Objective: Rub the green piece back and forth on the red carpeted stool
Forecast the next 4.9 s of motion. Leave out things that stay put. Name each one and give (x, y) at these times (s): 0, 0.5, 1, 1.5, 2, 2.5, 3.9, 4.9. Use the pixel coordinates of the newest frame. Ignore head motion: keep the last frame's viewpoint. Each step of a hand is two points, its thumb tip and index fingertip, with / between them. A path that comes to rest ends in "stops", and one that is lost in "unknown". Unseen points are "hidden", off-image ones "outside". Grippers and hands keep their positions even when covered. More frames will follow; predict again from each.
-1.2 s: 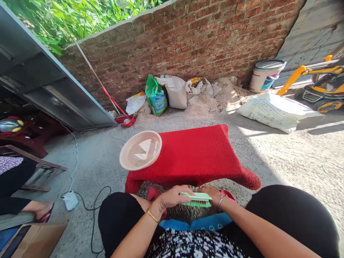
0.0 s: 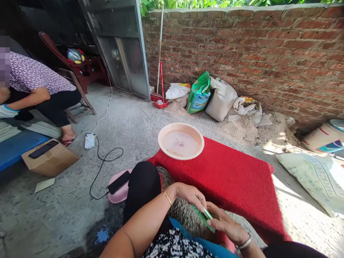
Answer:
light green scrub brush: (205, 217) (225, 197) (204, 175) (278, 217) (231, 187) (239, 190) (283, 203) (280, 197)
left hand: (203, 213)/(206, 211) (193, 181)/(196, 172) (187, 181)/(193, 170) (193, 183)/(198, 169) (198, 185)/(200, 165) (196, 185)/(201, 166) stops
right hand: (210, 221)/(198, 206) (228, 198)/(221, 190) (201, 181)/(205, 175) (264, 211)/(275, 213) (227, 192)/(231, 186) (234, 194)/(239, 190) (273, 203)/(280, 202) (273, 197)/(278, 197)

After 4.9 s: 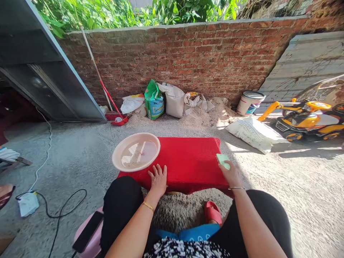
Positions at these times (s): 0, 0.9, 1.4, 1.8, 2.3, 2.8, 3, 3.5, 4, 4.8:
light green scrub brush: (224, 161) (216, 159) (202, 158) (214, 157) (201, 156) (201, 155) (187, 158) (223, 157) (192, 155) (187, 156)
right hand: (219, 164)/(224, 162) (213, 164)/(217, 160) (200, 165)/(202, 160) (210, 161)/(214, 158) (200, 163)/(202, 158) (200, 162)/(203, 157) (189, 165)/(190, 159) (218, 160)/(225, 158) (193, 162)/(195, 157) (188, 163)/(190, 158)

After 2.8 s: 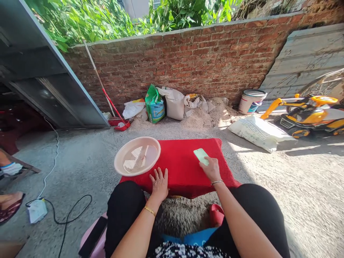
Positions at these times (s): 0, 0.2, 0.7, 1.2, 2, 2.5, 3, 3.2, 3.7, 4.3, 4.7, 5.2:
light green scrub brush: (202, 156) (188, 160) (225, 157) (193, 157) (187, 158) (214, 153) (203, 153) (221, 154) (180, 162) (220, 157) (197, 170) (197, 170)
right hand: (201, 163)/(204, 158) (190, 167)/(191, 161) (219, 161)/(226, 159) (194, 164)/(196, 159) (189, 165)/(191, 160) (210, 157)/(216, 156) (201, 159)/(205, 156) (216, 157)/(223, 157) (180, 168)/(182, 163) (219, 160)/(223, 161) (197, 179)/(200, 171) (196, 177)/(200, 170)

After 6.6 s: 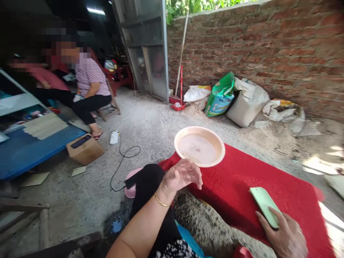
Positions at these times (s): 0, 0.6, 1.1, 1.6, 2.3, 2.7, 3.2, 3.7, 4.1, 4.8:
light green scrub brush: (266, 206) (268, 205) (246, 178) (276, 191) (334, 214) (250, 175) (343, 219) (248, 173) (341, 213) (288, 184)
left hand: (182, 172)/(199, 162) (226, 195)/(226, 178) (228, 194)/(227, 177) (230, 199)/(231, 180) unknown
right hand: (258, 214)/(267, 208) (264, 211)/(268, 205) (242, 183)/(245, 176) unknown

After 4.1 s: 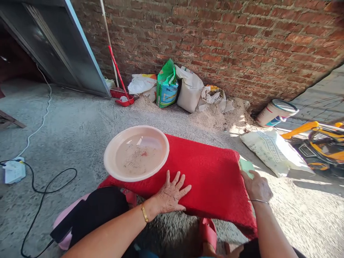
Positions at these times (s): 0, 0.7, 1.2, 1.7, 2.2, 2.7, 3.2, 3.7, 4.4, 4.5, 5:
light green scrub brush: (247, 169) (220, 159) (195, 163) (231, 162) (224, 169) (170, 175) (180, 183) (196, 188) (174, 192) (194, 195) (165, 182)
right hand: (239, 169)/(246, 170) (216, 166)/(220, 162) (196, 171)/(199, 165) (226, 166)/(232, 164) (221, 175)/(225, 171) (168, 184)/(173, 177) (178, 191)/(184, 184) (191, 194)/(200, 190) (170, 200)/(174, 190) (188, 201)/(194, 192) (160, 190)/(166, 181)

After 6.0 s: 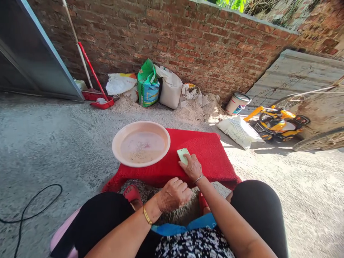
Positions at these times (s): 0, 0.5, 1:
light green scrub brush: (184, 156) (230, 166) (212, 169)
right hand: (180, 162)/(184, 156) (223, 167)/(229, 165) (209, 174)/(212, 168)

